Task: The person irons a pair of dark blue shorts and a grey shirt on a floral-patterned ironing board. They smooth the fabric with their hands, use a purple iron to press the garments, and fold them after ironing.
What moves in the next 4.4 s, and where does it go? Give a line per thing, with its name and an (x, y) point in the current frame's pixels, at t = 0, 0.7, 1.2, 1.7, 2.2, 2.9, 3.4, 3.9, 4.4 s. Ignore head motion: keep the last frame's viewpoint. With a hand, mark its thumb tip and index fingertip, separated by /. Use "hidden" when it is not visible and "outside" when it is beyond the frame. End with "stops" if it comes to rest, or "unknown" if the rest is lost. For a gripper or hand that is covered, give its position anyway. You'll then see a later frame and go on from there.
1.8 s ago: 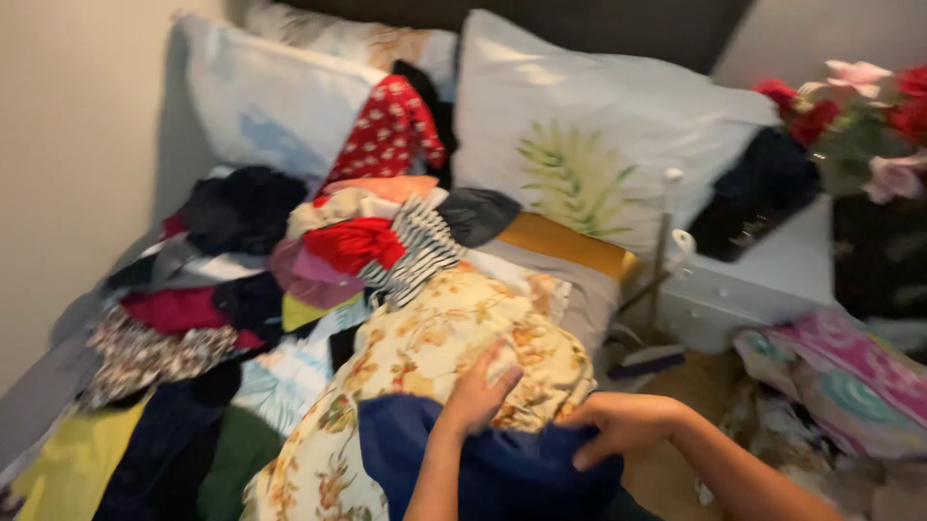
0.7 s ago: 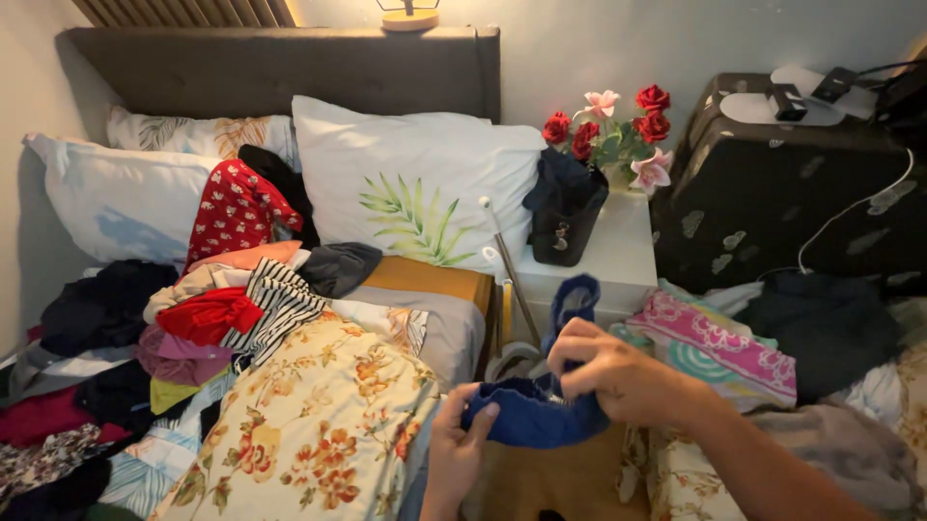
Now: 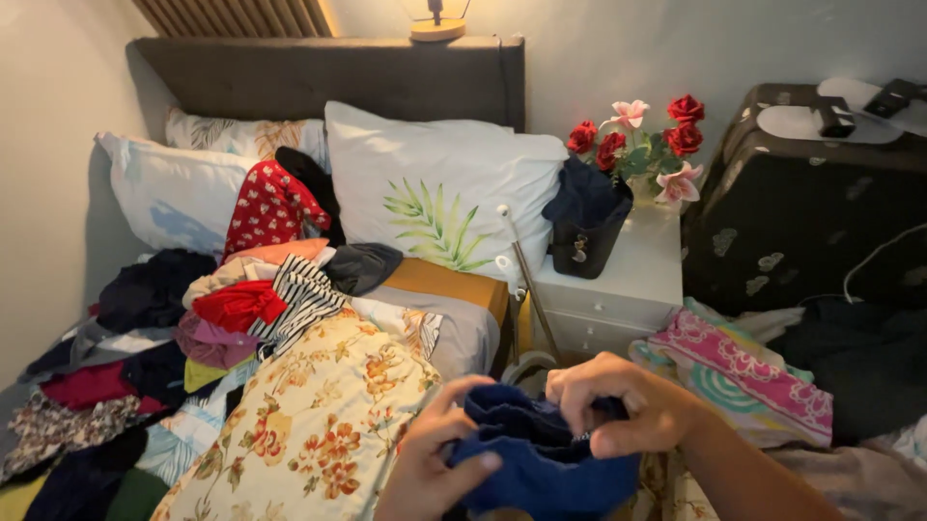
blue shorts: (539, 456) (510, 469) (493, 471) (460, 417) (436, 374) (485, 371) (473, 382) (425, 404) (256, 417)
left hand: (488, 459)/(477, 436) (508, 458)/(476, 435) (458, 426)/(425, 393) outside (449, 471)/(409, 456) (465, 475)/(492, 487) (402, 494)/(420, 468) (362, 493)/(336, 471) outside
right hand: (602, 452)/(592, 432) (541, 463)/(489, 367) (481, 451)/(429, 391) (454, 351)/(435, 347) (479, 329)/(457, 312) (493, 317)/(471, 304) (525, 305)/(502, 289) (459, 308)/(445, 299) (345, 318)/(321, 288)

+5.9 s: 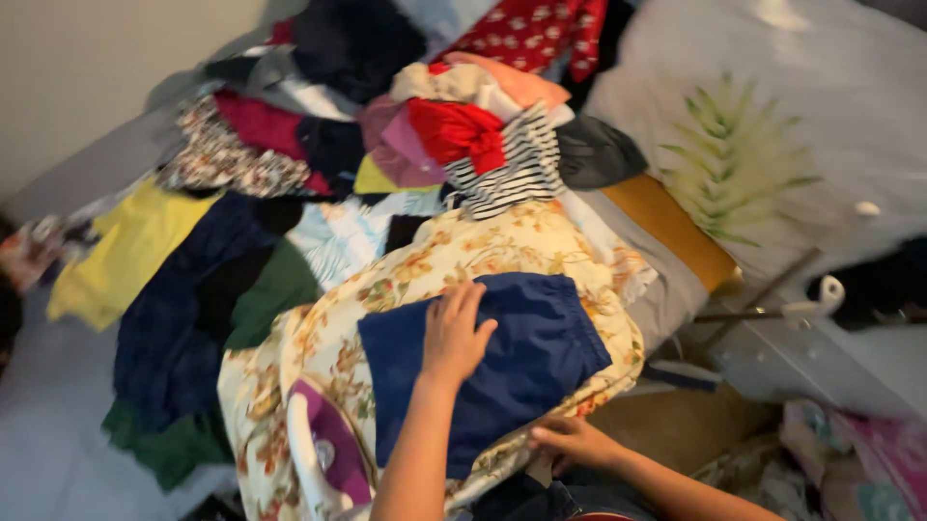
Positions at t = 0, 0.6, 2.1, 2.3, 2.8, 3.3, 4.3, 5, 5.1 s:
blue shorts: (485, 362) (490, 351) (519, 358) (514, 368) (543, 473) outside outside outside outside
left hand: (493, 321)/(480, 286) (499, 297)/(480, 273) (452, 380)/(434, 368) (450, 398)/(423, 385) (482, 479)/(488, 487) outside outside outside outside
right hand: (538, 431)/(531, 433) (518, 399)/(521, 413) (578, 360)/(589, 354) (570, 379)/(596, 364) (605, 495)/(606, 454) outside outside outside outside

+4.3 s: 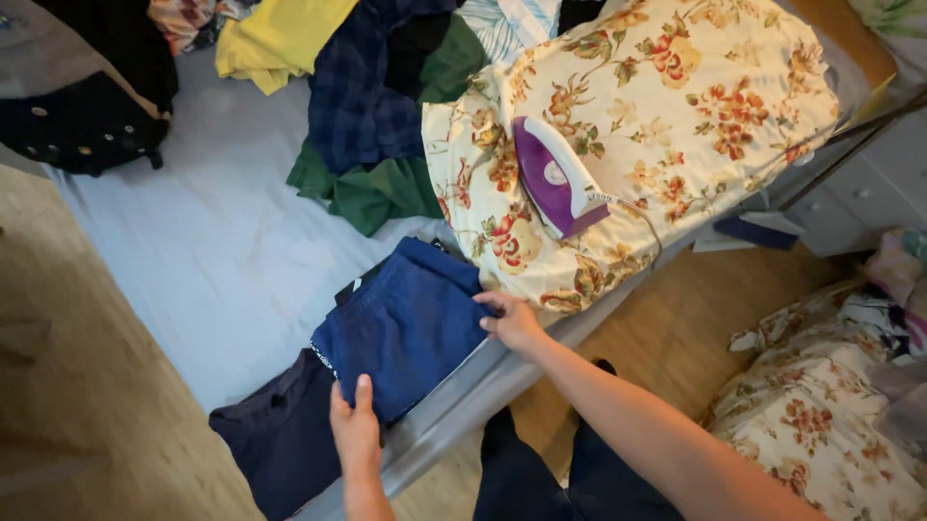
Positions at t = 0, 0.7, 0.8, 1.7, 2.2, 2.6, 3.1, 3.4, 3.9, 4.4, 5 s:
blue shorts: (406, 327) (405, 292) stops
left hand: (362, 379)/(360, 370) (450, 315)/(415, 300) (488, 292)/(454, 273) (740, 194)/(733, 166) (686, 86)/(673, 54) outside outside outside outside unknown
right hand: (480, 324)/(474, 303) (528, 322)/(520, 303) (554, 309)/(545, 294) (757, 210)/(746, 205) (750, 130)/(740, 127) outside outside outside outside outside outside

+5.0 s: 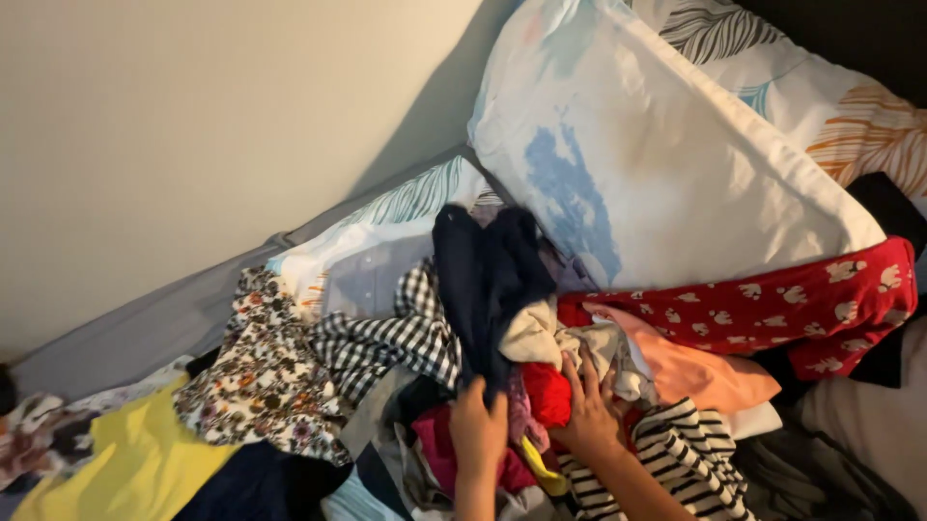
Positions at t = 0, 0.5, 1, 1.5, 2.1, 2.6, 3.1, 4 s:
dark navy shorts: (490, 289) outside outside outside outside outside outside outside
left hand: (504, 392)/(488, 380) outside unknown
right hand: (536, 427)/(564, 349) (566, 456)/(571, 387) outside outside outside outside outside outside

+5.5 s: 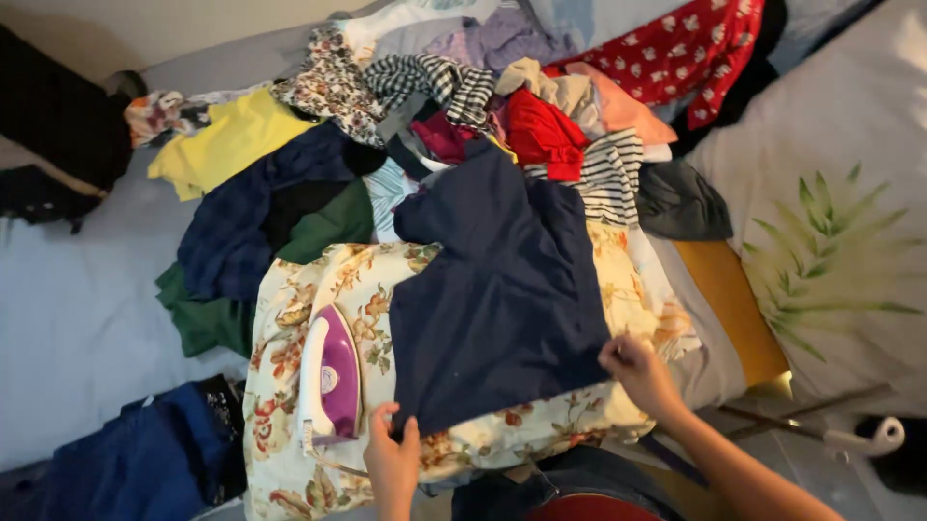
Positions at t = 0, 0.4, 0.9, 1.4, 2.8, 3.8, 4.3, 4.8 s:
purple and white iron: (330, 376) (330, 376) (330, 376) (330, 376) (322, 362) (378, 374) (430, 360) (436, 374)
left hand: (412, 418)/(394, 405) (500, 381)/(484, 352) (424, 366)/(398, 362) (417, 400)/(396, 404) (325, 358)/(285, 330) (375, 363)/(361, 338) (438, 361)/(434, 343) (442, 357)/(434, 335)
right hand: (604, 354)/(608, 352) (569, 376)/(558, 341) (538, 392)/(513, 362) (420, 283)/(432, 279) (519, 398)/(502, 367) (579, 318)/(588, 324) (580, 316)/(578, 317) (583, 316)/(571, 321)

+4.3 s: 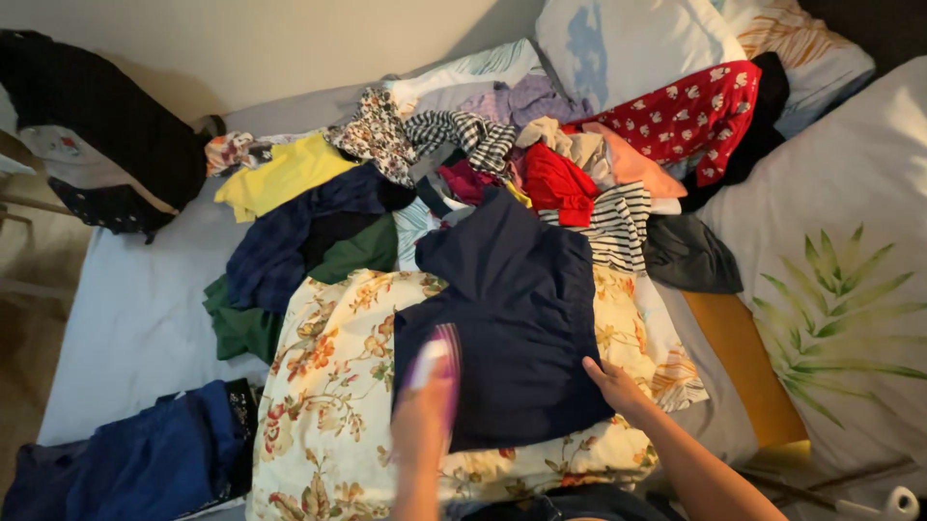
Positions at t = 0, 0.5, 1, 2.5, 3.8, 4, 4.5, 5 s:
dark navy shorts: (504, 321) (506, 318) (510, 327) (497, 330) (493, 339) stops
purple and white iron: (435, 384) (437, 398) (434, 392) (473, 382) (361, 386) (496, 366) (346, 419) (518, 383)
left hand: (442, 385)/(441, 369) (446, 381)/(440, 359) (438, 374)/(436, 356) (478, 368)/(476, 349) (386, 370)/(386, 357) (519, 375)/(526, 361) (351, 386)/(350, 376) (531, 383)/(538, 370)

